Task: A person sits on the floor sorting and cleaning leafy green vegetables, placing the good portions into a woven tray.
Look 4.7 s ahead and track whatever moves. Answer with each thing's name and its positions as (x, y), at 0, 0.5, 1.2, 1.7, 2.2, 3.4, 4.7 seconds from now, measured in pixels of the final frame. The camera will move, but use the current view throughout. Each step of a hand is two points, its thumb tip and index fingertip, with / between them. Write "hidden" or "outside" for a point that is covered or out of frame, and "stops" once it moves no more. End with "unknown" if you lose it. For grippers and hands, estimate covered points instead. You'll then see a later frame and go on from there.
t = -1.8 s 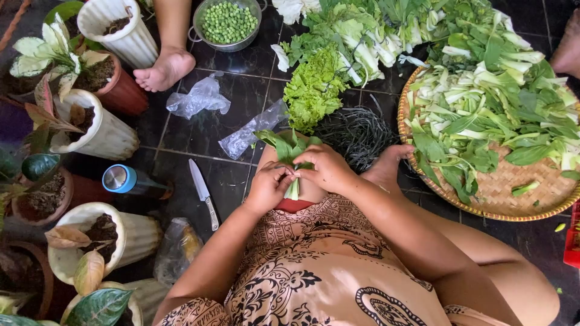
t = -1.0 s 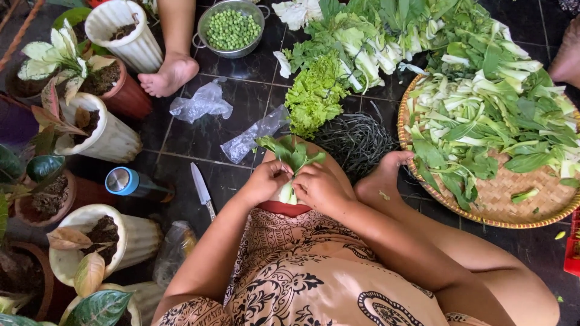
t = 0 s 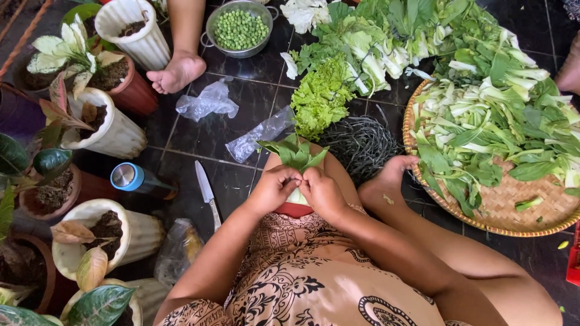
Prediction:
left hand: (299, 184)/(299, 181) (297, 183)/(297, 177) (297, 184)/(298, 179) (295, 183)/(297, 178) (297, 183)/(295, 176) (311, 199)/(302, 195) (300, 179)/(299, 180)

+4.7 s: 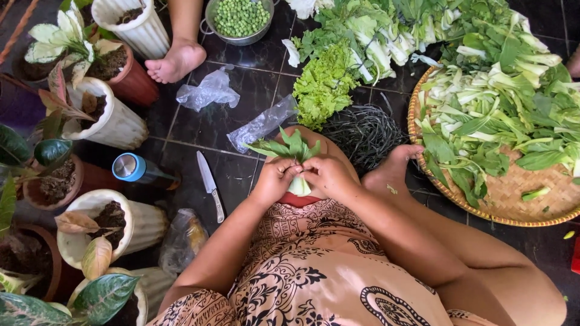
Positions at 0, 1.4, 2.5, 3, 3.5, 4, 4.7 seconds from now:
bok choy bundle with white stems: (296, 160) (296, 158) (293, 161) (292, 161) (291, 160) (301, 150) (425, 75)
left hand: (301, 168)/(299, 169) (296, 167)/(295, 158) (290, 172)/(288, 150) (294, 173)/(294, 148) (287, 171)/(283, 149) (294, 165)/(287, 151) (363, 165)/(366, 142)
right hand: (301, 177)/(303, 168) (303, 173)/(309, 174) (298, 170)/(301, 170) (297, 170)/(296, 169) (305, 173)/(300, 173) (319, 170)/(312, 163) (429, 90)/(431, 91)

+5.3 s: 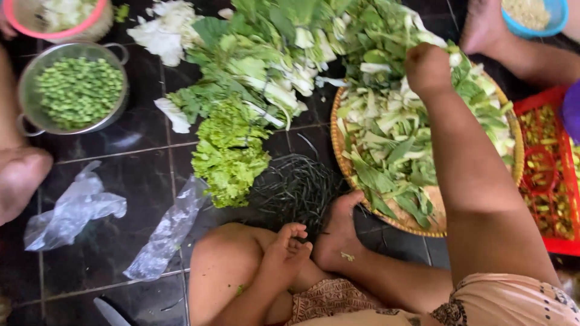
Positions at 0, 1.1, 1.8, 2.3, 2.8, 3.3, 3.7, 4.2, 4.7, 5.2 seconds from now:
bok choy bundle with white stems: (410, 38) (459, 69) stops
small bunch of green bok choy leaves: hidden (399, 169) (355, 214) (335, 211) (348, 220) (331, 213) (330, 214) (336, 216) (322, 204) (281, 204)
left hand: (309, 250)/(304, 229) (297, 237)/(296, 228) (350, 226)/(351, 221) (332, 222)/(331, 224) (338, 211)/(357, 224) (333, 215)/(338, 222) (331, 214)/(336, 225) (336, 215)/(343, 224) (331, 212)/(333, 210) (287, 188)/(292, 200)
right hand: (412, 59)/(410, 58) (393, 154)/(394, 147) (380, 232)/(368, 227) (436, 171)/(431, 165) (351, 249)/(345, 247) (385, 192)/(388, 187) (386, 190)/(386, 185) (440, 178)/(443, 173) (354, 232)/(348, 214) (389, 197)/(390, 177)

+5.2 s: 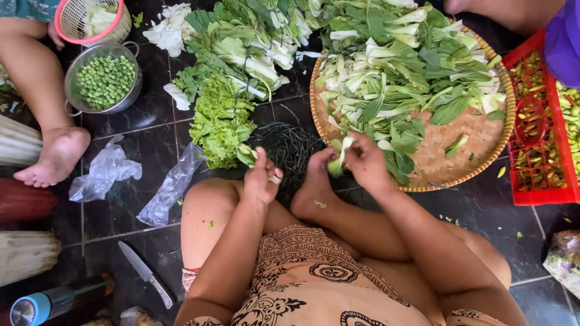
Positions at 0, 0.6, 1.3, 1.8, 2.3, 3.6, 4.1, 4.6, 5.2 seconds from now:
small bunch of green bok choy leaves: (254, 161) (287, 161) (287, 150) (309, 172) (306, 171) (294, 166) (291, 170) (301, 166) (290, 171)
left hand: (257, 146)/(264, 159) (287, 162)/(295, 171) (299, 161)/(303, 165) (308, 175)/(319, 184) (314, 184)/(320, 181) (297, 181)/(295, 169) (300, 181)/(295, 182) (302, 166)/(314, 171) (292, 177)/(300, 180)
right hand: (350, 151)/(350, 133) (305, 186)/(302, 182) (363, 158)/(353, 162) (337, 151)/(323, 157) (327, 175)/(328, 167) (358, 162)/(358, 163) (363, 137)/(369, 137) (341, 143)/(334, 142) (321, 176)/(317, 165)

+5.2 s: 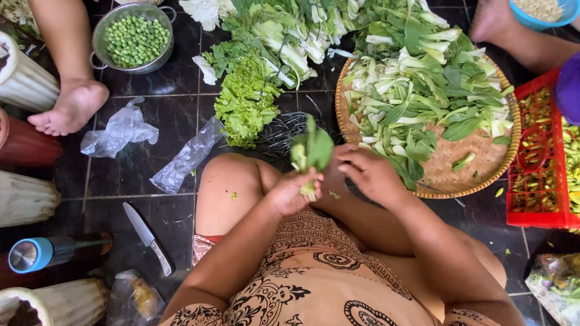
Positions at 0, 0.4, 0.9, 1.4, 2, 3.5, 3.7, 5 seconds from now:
small bunch of green bok choy leaves: (310, 159) (307, 156) (340, 191) (335, 200) (321, 177) (309, 170) (306, 163) (301, 162)
left hand: (311, 166)/(317, 170) (313, 169)/(313, 177) (342, 202)/(348, 208) (336, 213)/(332, 202) (323, 191)/(320, 195) (311, 177)/(319, 180) (301, 170)/(314, 172) (298, 173)/(305, 176)
right hand: (342, 169)/(340, 157) (344, 174)/(346, 175) (326, 171)/(307, 187) (332, 157)/(304, 148) (324, 187)/(323, 172) (361, 127)/(361, 128) (316, 187)/(319, 185) (316, 183)/(309, 176)

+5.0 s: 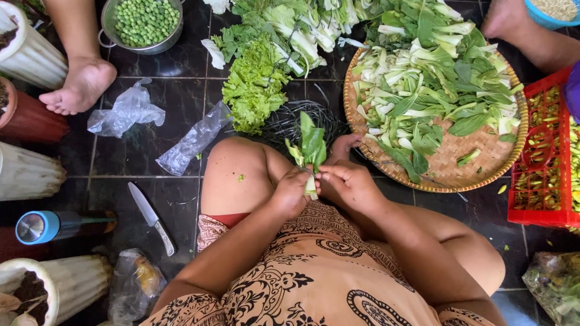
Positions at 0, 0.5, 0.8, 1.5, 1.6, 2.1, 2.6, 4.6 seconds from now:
small bunch of green bok choy leaves: (310, 155) (298, 162) (270, 184) (257, 201) (257, 200) (255, 203) (253, 205) (259, 198)
left hand: (306, 166)/(312, 169) (296, 176)/(297, 176) (272, 198)/(275, 195) (256, 219)/(256, 218) (255, 221)/(253, 217) (252, 228)/(253, 229) (256, 221)/(254, 220) (258, 220)/(255, 216)
right hand: (325, 176)/(318, 168) (302, 182)/(300, 175) (280, 201)/(276, 200) (265, 215)/(262, 216) (264, 219)/(260, 217) (261, 222)/(258, 217) (263, 226)/(258, 227) (322, 162)/(308, 173)

